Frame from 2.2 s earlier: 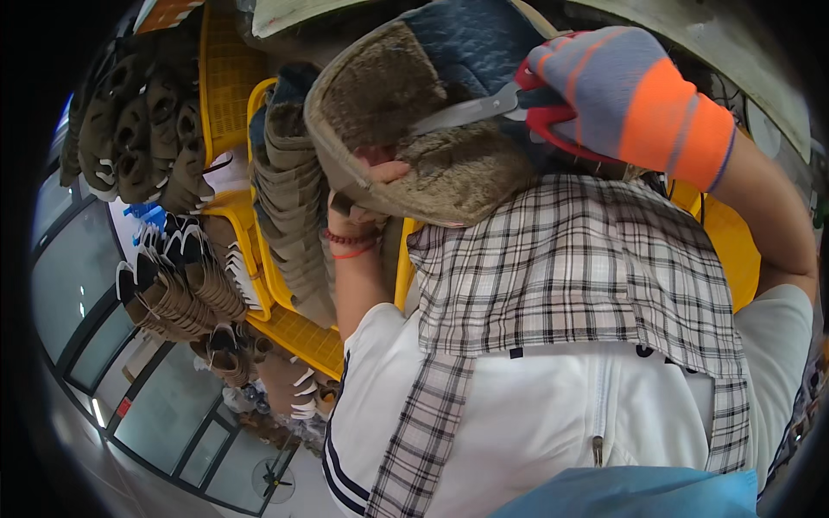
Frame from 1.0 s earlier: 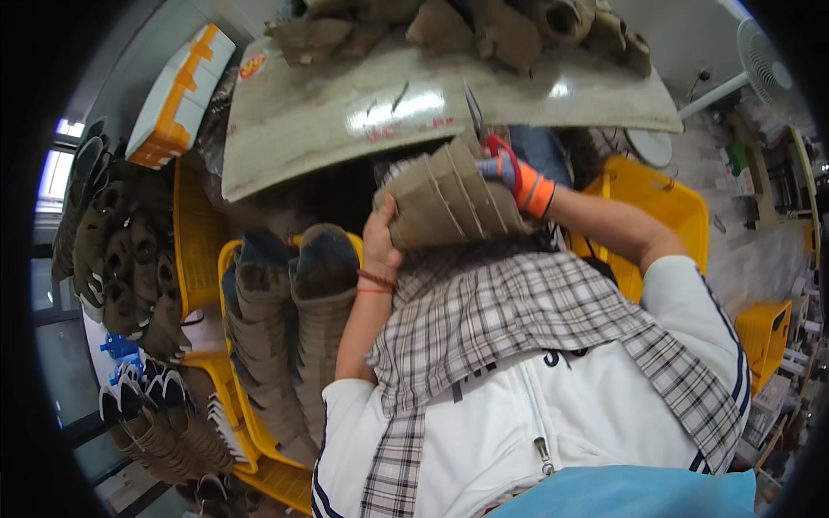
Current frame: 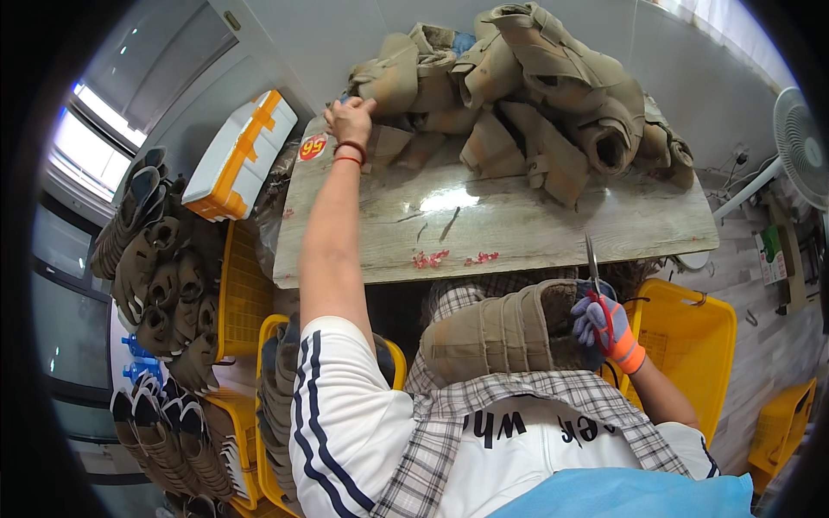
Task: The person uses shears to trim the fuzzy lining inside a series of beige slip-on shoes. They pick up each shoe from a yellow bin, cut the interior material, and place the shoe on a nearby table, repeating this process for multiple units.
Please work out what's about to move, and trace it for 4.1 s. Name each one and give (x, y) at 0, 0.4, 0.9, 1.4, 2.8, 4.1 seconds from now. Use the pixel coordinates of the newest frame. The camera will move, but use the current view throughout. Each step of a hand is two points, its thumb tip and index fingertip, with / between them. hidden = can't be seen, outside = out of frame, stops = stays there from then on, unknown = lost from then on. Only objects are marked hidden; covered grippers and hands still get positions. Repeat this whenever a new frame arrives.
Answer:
red-handled shears: (596, 285) (605, 274) (460, 327) (455, 329) (488, 314) (551, 293)
nested stack of beige shoe uppers: (492, 334) (497, 341) (538, 381) (538, 381) (538, 381) (475, 346)
beige fur-lined shoe upper: (385, 80) (328, 138) (427, 364) (419, 356) (430, 359) (545, 329)
left hand: (372, 100)/(363, 102) (256, 183)/(271, 167) (351, 356)/(368, 356) (358, 369)/(379, 358) (348, 371)/(368, 350) (429, 341)/(441, 327)
right hand: (589, 304)/(578, 311) (594, 295)/(591, 289) (489, 324)/(479, 304) (483, 332)/(478, 308) (471, 354)/(471, 320) (525, 326)/(525, 298)

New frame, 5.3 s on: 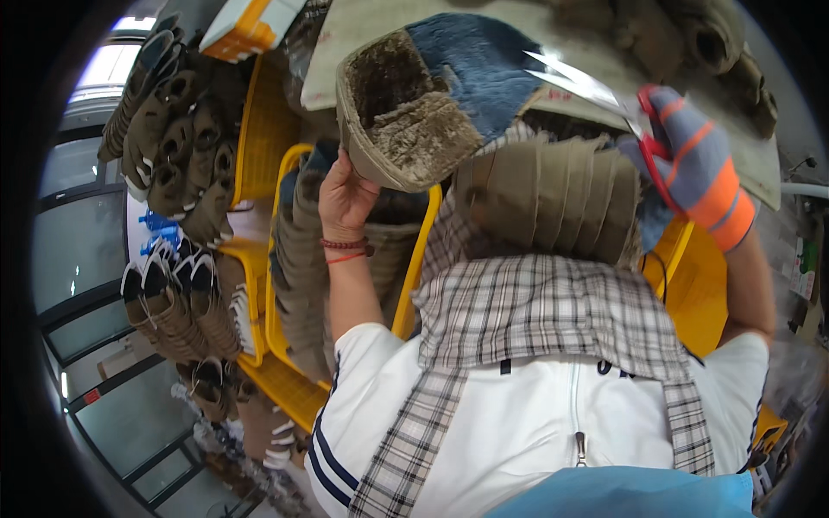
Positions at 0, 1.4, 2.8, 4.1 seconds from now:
red-handled shears: (628, 114) (575, 161) (780, 225) (417, 10)
nested stack of beige shoe uppers: (547, 201) (547, 201) (547, 201) (374, 48)
beige fur-lined shoe upper: (430, 101) (466, 160) (734, 192) outside
left hand: (337, 154)/(352, 134) (366, 195)/(390, 174) (493, 105)/(509, 104) (292, 92)/(306, 78)
right hand: (636, 136)/(643, 98) (582, 200)/(597, 142) (729, 195)/(743, 171) (408, 32)/(407, 21)

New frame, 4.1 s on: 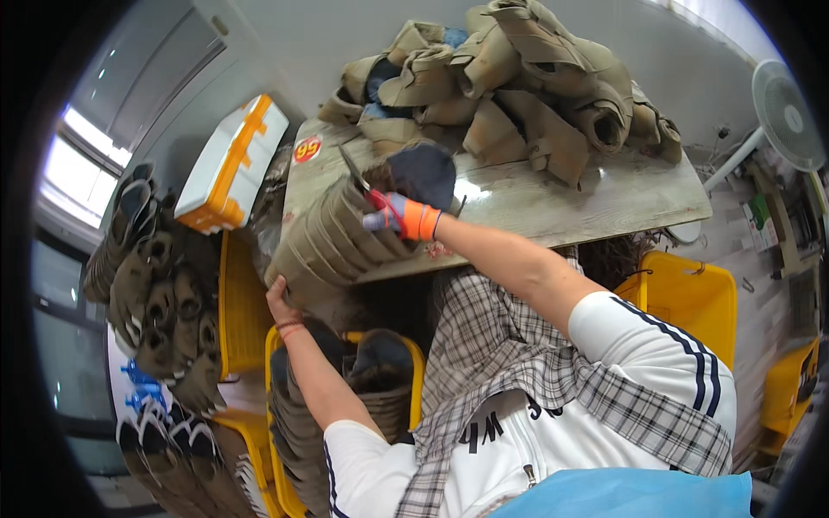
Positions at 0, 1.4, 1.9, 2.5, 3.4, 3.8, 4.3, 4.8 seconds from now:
red-handled shears: (369, 194) (545, 194) (539, 272) (481, 342) (482, 344) (475, 320) (470, 319) (493, 299)
nested stack of beige shoe uppers: (339, 233) (328, 282) stops
beige fur-lined shoe upper: (404, 188) (453, 190) hidden hidden hidden hidden hidden hidden
beige fur-lined shoe upper: (534, 36) (500, 29) (421, 339) (440, 354) (456, 352) (467, 354) (471, 352) (474, 352)
left hand: (274, 277)/(283, 261) (401, 21)/(412, 10) (369, 375)/(378, 361) (390, 383)/(395, 363) (401, 378)/(409, 360) (404, 367)/(414, 358) (408, 363)/(421, 354) (407, 364)/(419, 350)
right hand: (367, 219)/(363, 205) (541, 201)/(542, 193) (544, 279)/(546, 259) (502, 336)/(500, 316) (507, 337)/(499, 322) (502, 315)/(495, 296) (494, 305)/(487, 291) (505, 314)/(506, 283)

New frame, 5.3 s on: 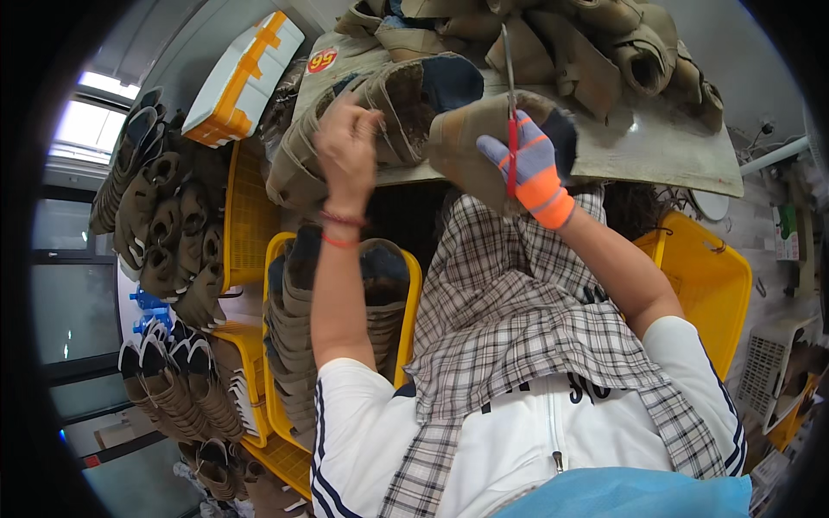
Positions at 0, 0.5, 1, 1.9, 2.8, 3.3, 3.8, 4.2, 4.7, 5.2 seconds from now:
red-handled shears: (512, 117) (423, 65) (524, 116) (563, 112) (697, 278) (716, 311) (760, 433) (729, 276) (776, 445) (775, 442)
nested stack of beige shoe uppers: (339, 136) (349, 140) (375, 114) (427, 126) stops
beige fur-lined shoe upper: (492, 145) (440, 102) (456, 108) stops
beige fur-lined shoe upper: hidden outside outside outside (465, 228) (463, 228) (463, 230) (460, 231) (476, 229) (480, 221)
left hand: (380, 116)/(373, 111) (356, 91)/(351, 89) (353, 68)/(339, 55) outside (418, 244)/(426, 234) (425, 248)/(432, 238) (427, 249)/(435, 240) (418, 254)/(426, 245) (449, 247)/(457, 239) (451, 246)/(458, 238)
right hand: (479, 141)/(494, 121) (396, 107)/(402, 91) (511, 118)/(515, 111) (578, 111)/(570, 106) (703, 281)/(690, 264) (721, 305)/(704, 297) (768, 424)/(767, 407) (739, 283)/(723, 269) (780, 445)/(791, 414) (779, 445)/(790, 419)

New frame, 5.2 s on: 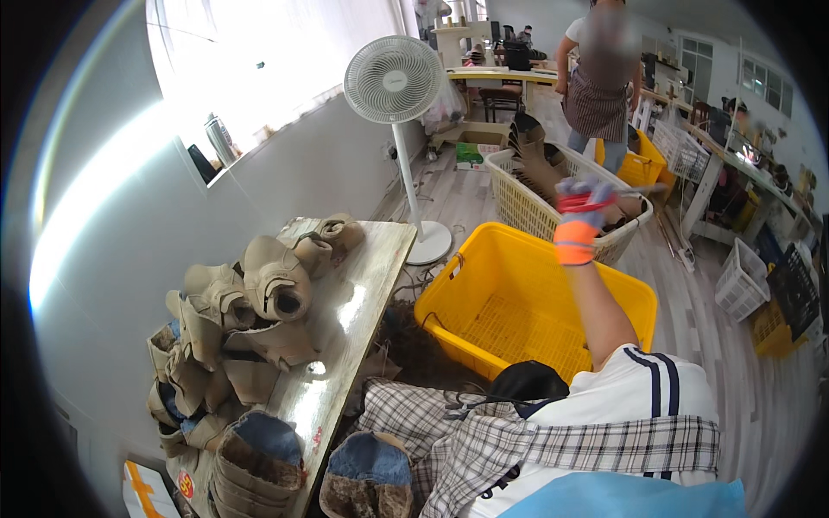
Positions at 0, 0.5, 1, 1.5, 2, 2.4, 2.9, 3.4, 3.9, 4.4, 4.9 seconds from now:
red-handled shears: (609, 196) (407, 337) (374, 431) (373, 464) (383, 473) (388, 479) (386, 481) (383, 481) (378, 476) (358, 471) (364, 468)
beige fur-lined shoe upper: (367, 479) (369, 490) (370, 491) (370, 492) (379, 495) (378, 495) (378, 495) (376, 495) (376, 495) (378, 490) (380, 489)
left hand: (374, 510)/(374, 501) outside outside outside outside outside outside outside outside outside outside
right hand: (611, 188)/(588, 181) (406, 339)/(401, 351) (387, 426)/(371, 417) (380, 449)/(363, 446) (393, 453)/(374, 451) (398, 459)/(379, 456) (395, 462)/(373, 459) (392, 466)/(371, 459) (388, 458)/(369, 454) (357, 450)/(353, 445) (372, 450)/(353, 446)

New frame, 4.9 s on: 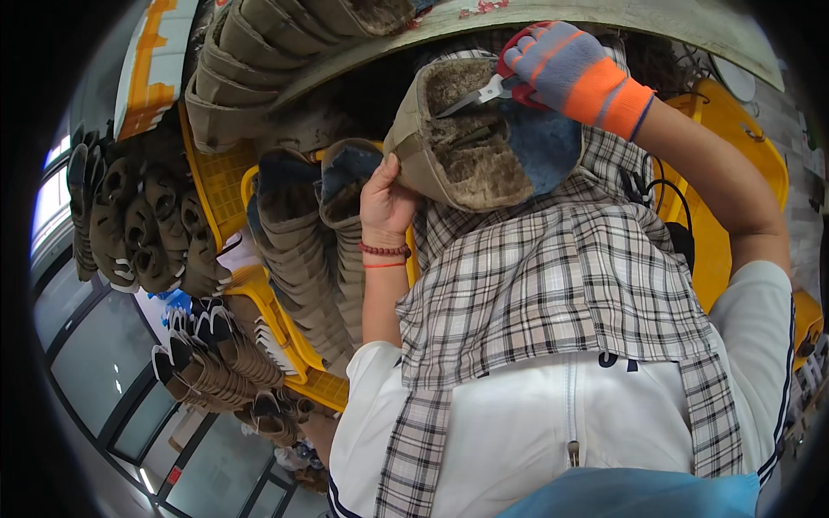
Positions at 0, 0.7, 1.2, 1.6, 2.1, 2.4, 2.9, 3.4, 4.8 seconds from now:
red-handled shears: (494, 88) outside outside outside hidden hidden hidden (495, 151) (449, 182)
nested stack of beige shoe uppers: (266, 58) (266, 58) (257, 42) (294, 4) (285, 1) (252, 22) stops
beige fur-lined shoe upper: (479, 133) outside outside outside outside outside hidden hidden hidden
beige fur-lined shoe upper: hidden hidden hidden hidden hidden hidden (527, 124) (424, 175) (422, 185)
left hand: (387, 156)/(402, 134) outside outside outside outside unknown
right hand: (531, 85)/(519, 57) outside outside outside unknown

